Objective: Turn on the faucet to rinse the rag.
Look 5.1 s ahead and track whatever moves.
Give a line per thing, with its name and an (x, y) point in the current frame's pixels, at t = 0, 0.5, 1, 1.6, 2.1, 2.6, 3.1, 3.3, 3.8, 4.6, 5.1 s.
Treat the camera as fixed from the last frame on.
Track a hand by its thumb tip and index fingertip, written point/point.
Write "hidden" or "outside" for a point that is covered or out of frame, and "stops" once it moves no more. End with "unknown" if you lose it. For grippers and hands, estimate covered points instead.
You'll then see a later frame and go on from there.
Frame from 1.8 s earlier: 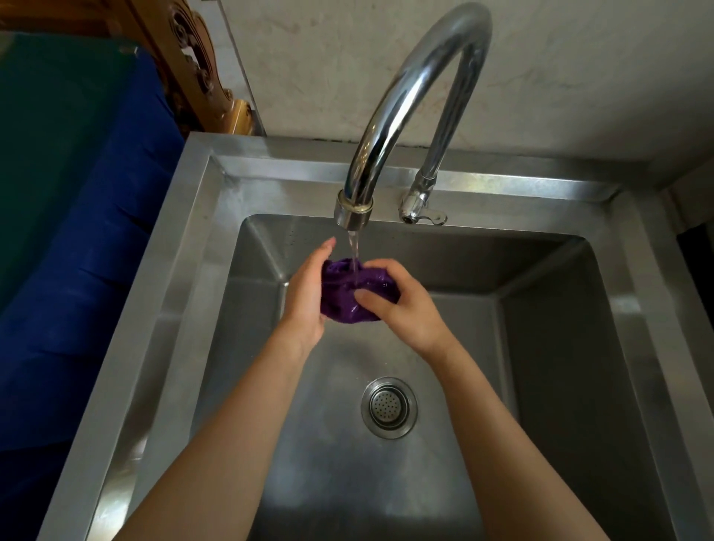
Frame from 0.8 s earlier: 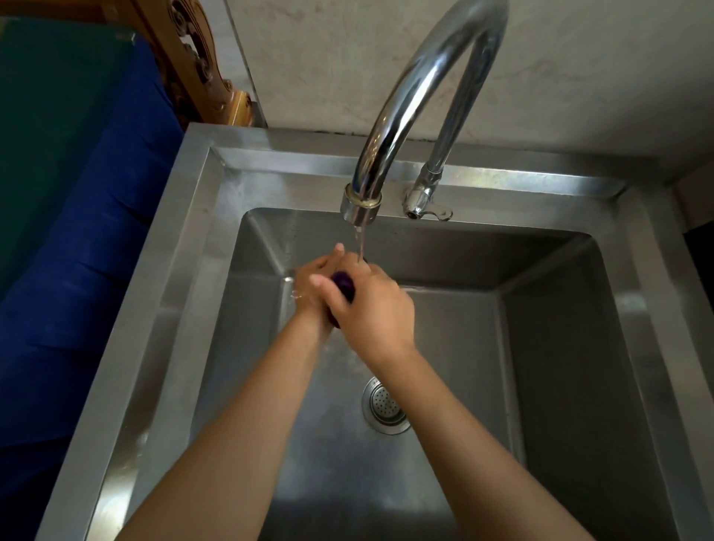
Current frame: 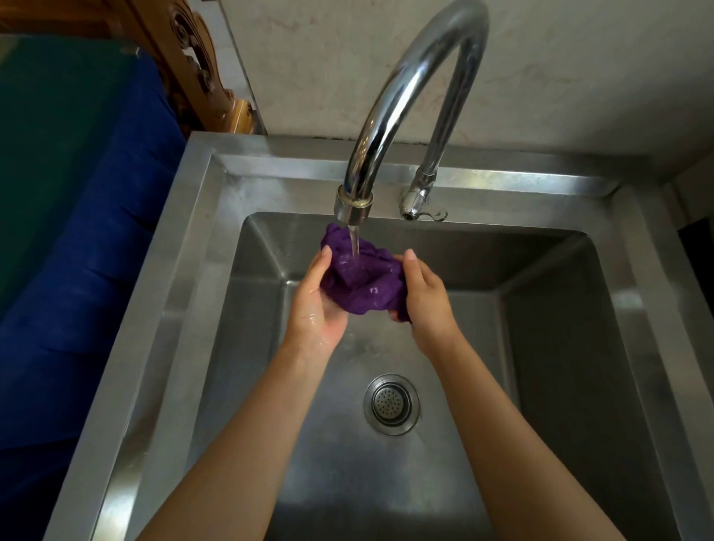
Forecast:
purple rag: (364, 279) (346, 296) (350, 288) (366, 282) (366, 290) (352, 296) (359, 288) (371, 279) (365, 291) (376, 293) (375, 291)
left hand: (336, 247)/(351, 239) (339, 248)/(369, 272) (343, 228)/(350, 260) (347, 239)/(345, 250) (353, 268)/(353, 257) (357, 252)/(372, 270) (352, 252)/(369, 263) (367, 238)/(371, 264) (341, 255)/(364, 270) (362, 251)/(370, 269) (361, 249)/(368, 268)
right hand: (408, 253)/(382, 265) (326, 267)/(338, 274) (359, 250)/(368, 257) (398, 251)/(382, 272) (381, 309)/(365, 275) (348, 269)/(352, 258) (367, 222)/(371, 252) (386, 217)/(375, 251) (398, 248)/(375, 264) (435, 182)/(423, 205) (407, 194)/(417, 212)

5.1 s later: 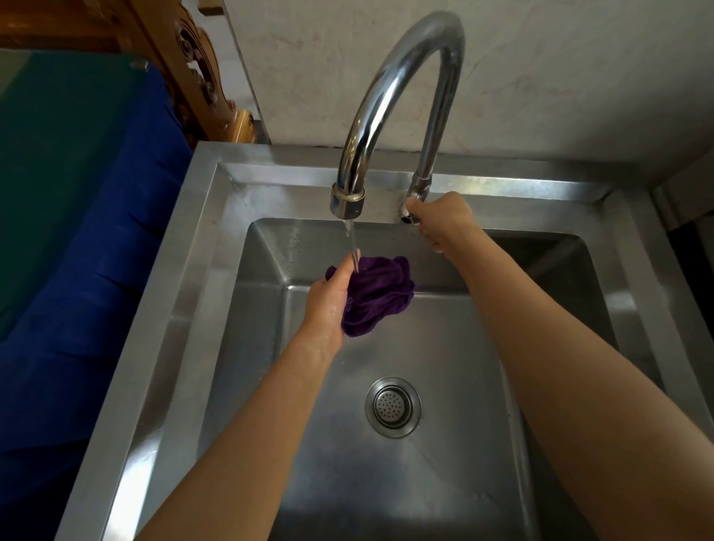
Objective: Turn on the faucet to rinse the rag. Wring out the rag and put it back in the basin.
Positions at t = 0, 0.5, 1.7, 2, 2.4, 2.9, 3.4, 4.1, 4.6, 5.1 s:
purple rag: (376, 292) (369, 290) (364, 301) (362, 307) (362, 340) (366, 326) (372, 334) (378, 327) (380, 322) (391, 327)
left hand: (362, 252)/(369, 270) (354, 253)/(359, 271) (355, 255)/(356, 270) (338, 266)/(354, 280) (363, 304)/(372, 308) (345, 283)/(364, 306) (347, 278)/(364, 318) (379, 310)/(390, 323) (372, 314)/(400, 327) (410, 373)/(425, 362)
right hand: (406, 200)/(416, 217) (415, 199)/(415, 199) (442, 205)/(405, 229) (372, 277)/(372, 259) (358, 265)/(363, 283) (377, 284)/(363, 282) (384, 279)/(376, 302) (390, 276)/(380, 272) (401, 307)/(392, 278) (391, 290)/(393, 276)

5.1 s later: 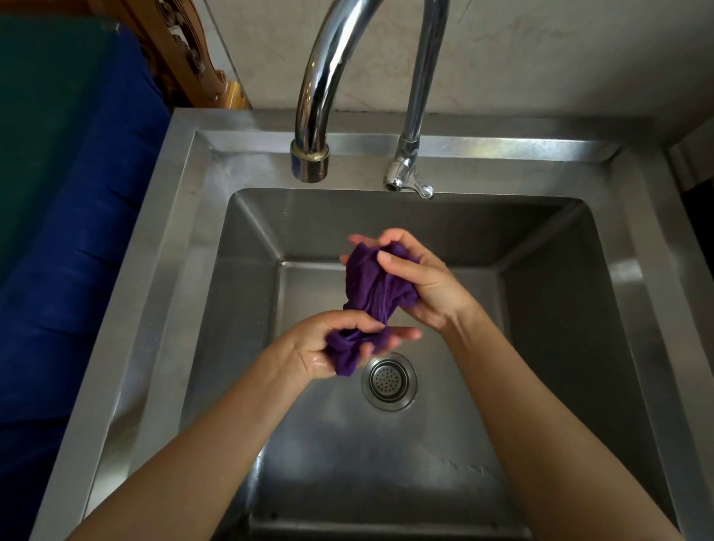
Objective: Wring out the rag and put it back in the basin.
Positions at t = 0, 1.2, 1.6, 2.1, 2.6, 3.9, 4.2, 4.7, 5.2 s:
purple rag: (373, 297) (370, 319) (361, 318) (346, 311) (358, 315) (362, 302) (358, 310) (364, 311) (373, 310)
left hand: (390, 343)/(408, 332) (393, 334)/(374, 338) (378, 328)/(362, 337) (351, 277)/(373, 332) (344, 285)/(356, 325) (354, 277)/(363, 292) (342, 268)/(348, 305) (334, 266)/(333, 307) (353, 283)/(357, 285)
right hand: (373, 258)/(376, 244) (376, 314)/(377, 300) (369, 322)/(376, 323) (351, 328)/(335, 281) (367, 271)/(375, 315) (382, 270)/(370, 282) (372, 274)/(371, 309) (386, 274)/(381, 313) (381, 268)/(375, 299)

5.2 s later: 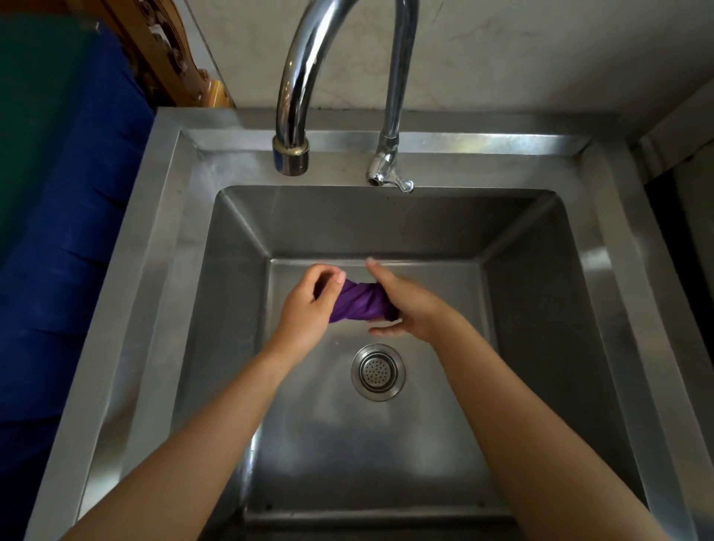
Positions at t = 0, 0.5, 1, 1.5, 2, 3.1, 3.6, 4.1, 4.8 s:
purple rag: (359, 300) (360, 289) (400, 289) (402, 306) (490, 325) hidden hidden hidden hidden
left hand: (340, 275)/(343, 276) (340, 261)/(358, 291) (357, 270)/(368, 267) (354, 270)/(365, 266) (480, 299)/(482, 288) unknown
right hand: (366, 260)/(362, 290) (384, 241)/(391, 272) (441, 275)/(430, 253) (453, 272)/(438, 291) (505, 249)/(494, 285) outside unknown

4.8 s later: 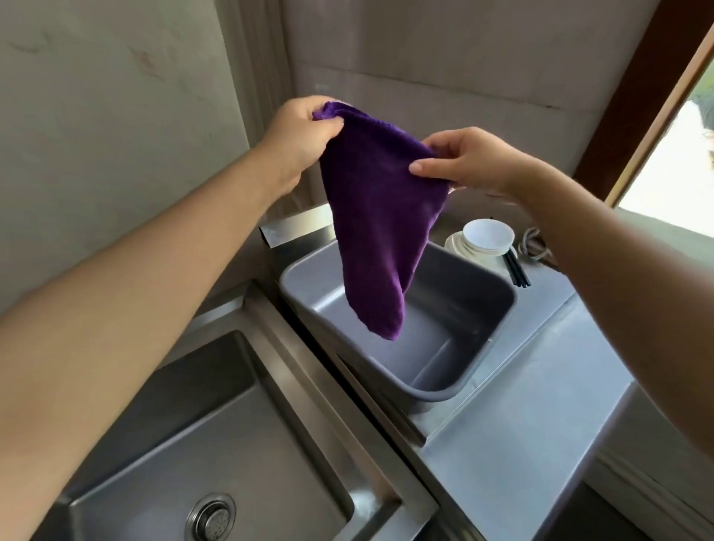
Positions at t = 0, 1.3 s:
purple rag: (379, 212) (379, 334)
left hand: (338, 127)/(358, 120) (348, 317)/(340, 319)
right hand: (409, 169)/(405, 169) (384, 300)/(386, 294)

